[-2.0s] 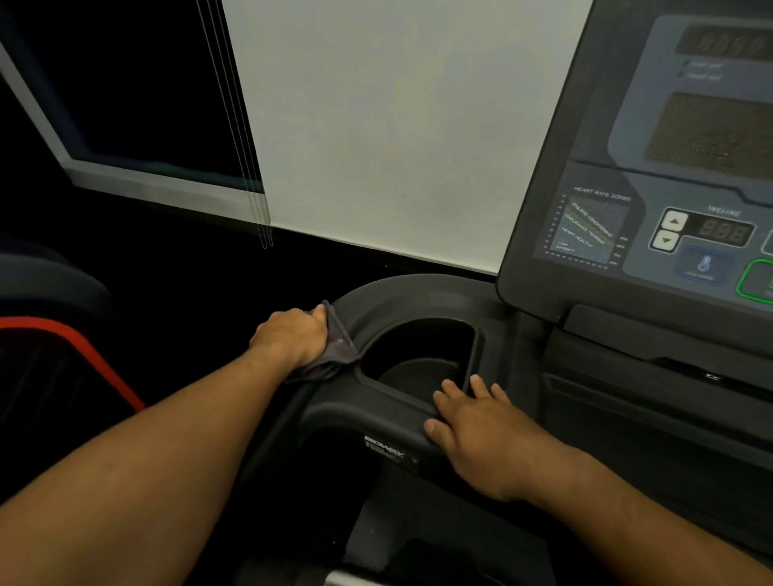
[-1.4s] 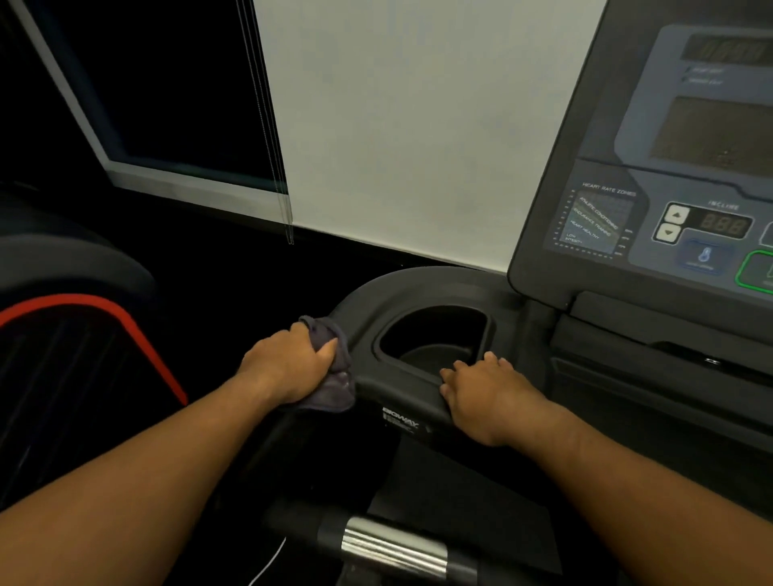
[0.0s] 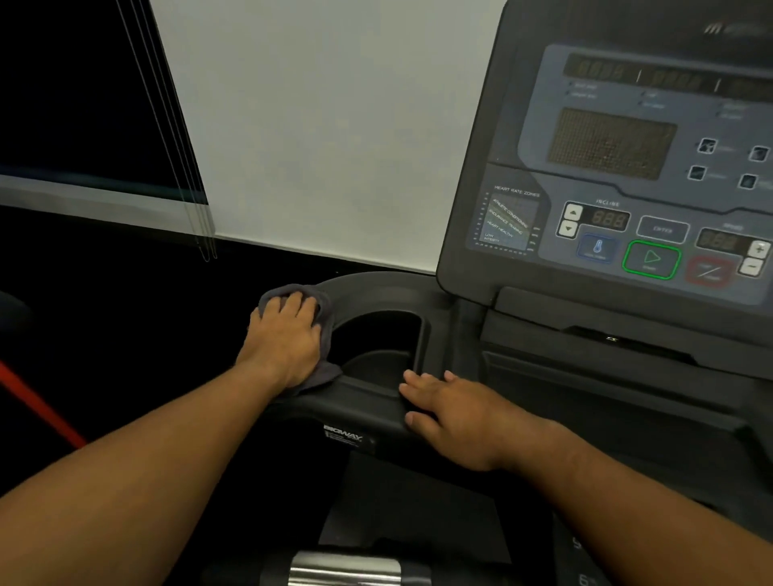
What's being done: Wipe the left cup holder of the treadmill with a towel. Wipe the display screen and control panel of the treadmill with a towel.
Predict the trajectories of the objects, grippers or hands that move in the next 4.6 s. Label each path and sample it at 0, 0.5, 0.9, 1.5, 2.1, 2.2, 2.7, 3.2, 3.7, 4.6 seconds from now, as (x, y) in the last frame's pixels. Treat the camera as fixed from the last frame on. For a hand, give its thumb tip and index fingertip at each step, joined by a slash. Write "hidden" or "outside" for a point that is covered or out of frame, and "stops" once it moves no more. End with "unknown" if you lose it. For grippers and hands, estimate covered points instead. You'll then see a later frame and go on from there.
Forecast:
dark gray towel: (300, 332) (314, 369) (332, 390) (324, 405) (388, 371) (414, 365) (531, 349) (586, 383) (664, 362) (748, 333)
left hand: (318, 321)/(310, 303) (319, 378)/(305, 370) (350, 363)/(332, 344) (345, 344)/(319, 354) (376, 332)/(372, 314) (384, 327)/(379, 320) (451, 261)/(434, 290) (573, 337)/(575, 338) (703, 293)/(699, 333) (718, 256)/(703, 254)
right hand: (405, 413)/(394, 378) (418, 417)/(405, 406) (420, 415)/(413, 397) (369, 367)/(369, 329) (428, 314)/(431, 307) (460, 302)/(459, 293) (594, 307)/(613, 301) (649, 299)/(647, 300) (686, 276)/(685, 264) outside

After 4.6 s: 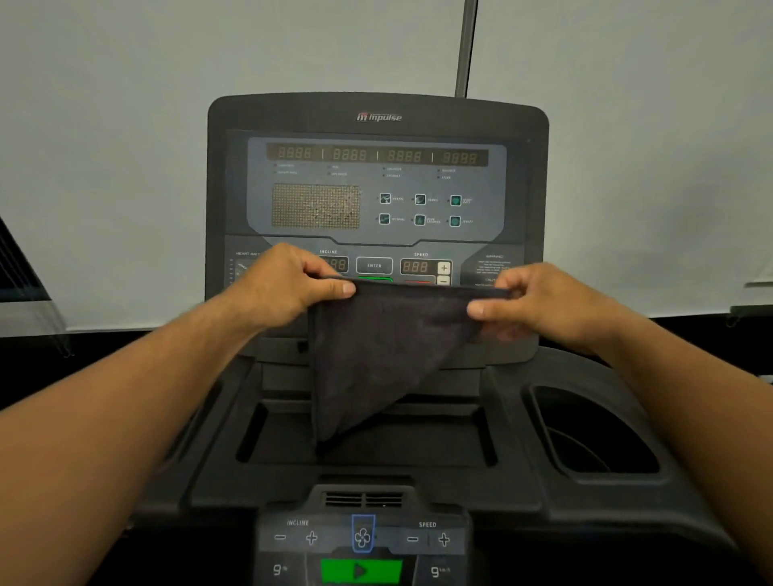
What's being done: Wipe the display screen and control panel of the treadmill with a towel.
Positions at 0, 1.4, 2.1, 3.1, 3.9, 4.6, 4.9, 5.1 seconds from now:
dark gray towel: (380, 344) (441, 303) (476, 288) (517, 134) (504, 190) (487, 201) (497, 167) (466, 179)
left hand: (353, 289)/(350, 288) (408, 233)/(409, 233) (497, 210)/(512, 205) (419, 121)/(411, 129) (384, 93)/(374, 91) (379, 99)/(372, 87) stops
right hand: (466, 316)/(488, 316) (552, 227)/(555, 194) (493, 292)/(484, 268) (501, 142)/(520, 101) (459, 176)/(461, 147) (435, 201)/(428, 176) (446, 149)/(449, 115) (411, 166)/(411, 137)

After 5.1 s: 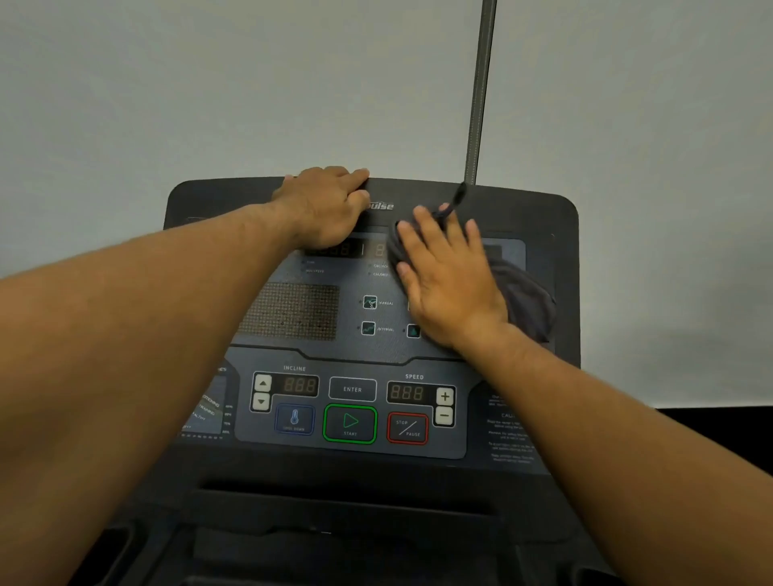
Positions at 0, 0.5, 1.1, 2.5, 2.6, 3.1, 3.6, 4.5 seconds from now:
dark gray towel: (473, 280) (456, 261) (432, 260) (333, 271) (341, 285) (307, 253) (291, 240) (244, 292)
left hand: (362, 188)/(361, 169) (359, 191)/(362, 173) (259, 189)/(269, 174) (200, 192)/(212, 183) (180, 198)/(198, 193) (175, 214)/(188, 175) (172, 218)/(185, 180) (148, 215)/(181, 189)
right hand: (402, 265)/(405, 227) (394, 241)/(401, 204) (368, 241)/(373, 205) (266, 267)/(268, 232) (283, 296)/(280, 264) (239, 244)/(243, 211) (224, 224)/(229, 190) (178, 301)/(183, 269)

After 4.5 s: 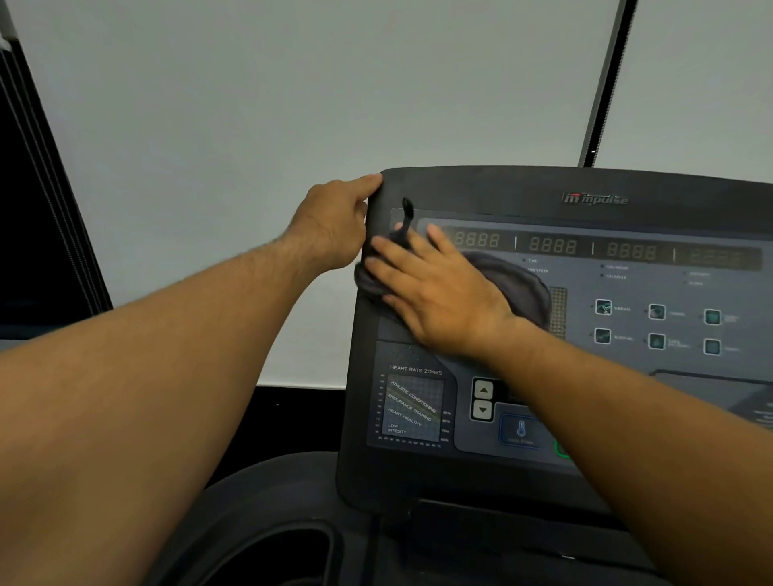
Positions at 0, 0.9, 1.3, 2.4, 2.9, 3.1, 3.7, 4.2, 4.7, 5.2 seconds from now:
dark gray towel: (454, 290) (477, 330) (481, 287) (458, 410) (487, 328) (463, 415) (493, 339) (521, 301) (527, 429) (580, 378)
left hand: (353, 204)/(378, 177) (374, 220)/(376, 190) (360, 250)/(365, 227) (357, 261)/(364, 235) (352, 265)/(366, 235) (358, 260)/(364, 235) (358, 271)/(366, 242) (363, 278)/(362, 246) (411, 292)/(391, 255) (439, 304)/(420, 264)
right hand: (390, 297)/(380, 262) (421, 346)/(398, 312) (412, 293)/(400, 261) (396, 447)/(368, 412) (410, 336)/(397, 294) (394, 446)/(370, 409) (420, 345)/(406, 304) (473, 316)/(451, 278) (475, 460)/(442, 422) (511, 382)/(488, 340)

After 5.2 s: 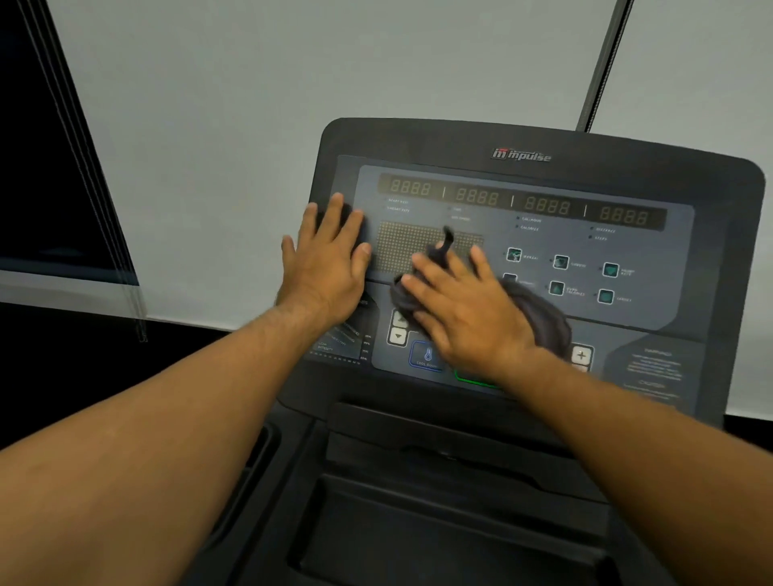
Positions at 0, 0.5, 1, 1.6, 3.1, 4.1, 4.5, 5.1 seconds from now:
dark gray towel: (483, 314) (492, 275) (504, 371) (530, 378) (604, 370) (609, 353) (462, 408) (579, 442)
left hand: (364, 241)/(356, 206) (384, 255)/(383, 221) (412, 268)/(415, 227) (418, 267)/(420, 232) (429, 269)/(417, 233) (434, 272)/(417, 236) (424, 270)/(417, 239) (383, 296)/(379, 260)
right hand: (422, 312)/(412, 278) (444, 281)/(435, 250) (457, 391)/(433, 359) (467, 398)/(446, 360) (549, 386)/(522, 352) (533, 357)/(524, 312) (419, 426)/(401, 391) (538, 454)/(506, 413)

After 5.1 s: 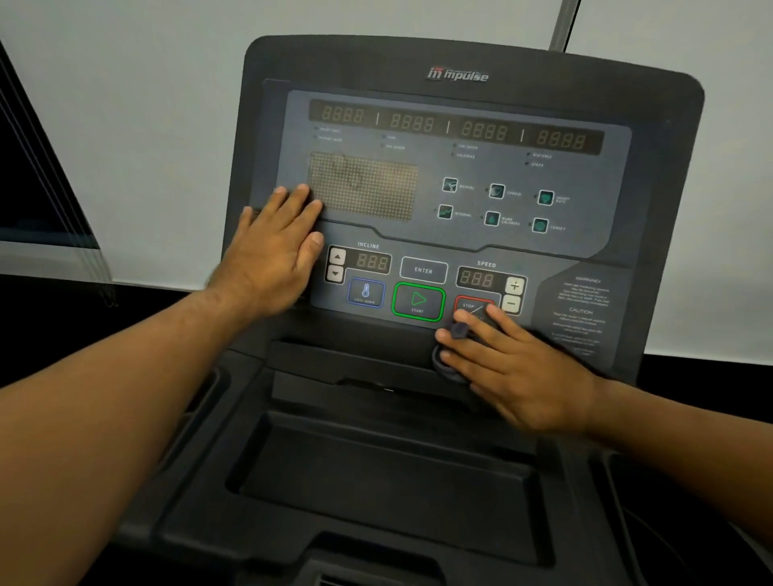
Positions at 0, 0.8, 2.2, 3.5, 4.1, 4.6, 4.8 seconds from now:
dark gray towel: (510, 369) (354, 338) (385, 373) (434, 478) (471, 486) (350, 498) (307, 483)
left hand: (315, 231)/(313, 194) (245, 242)/(248, 208) (246, 263)/(248, 249) (241, 410)/(239, 407) (227, 400)/(233, 394) (193, 406)/(207, 396) (185, 406)/(202, 391)
right hand: (470, 381)/(444, 346) (289, 351)/(302, 313) (306, 361)/(323, 346) (380, 503)/(345, 480) (441, 513)/(393, 486) (305, 491)/(285, 484) (266, 479)/(244, 480)

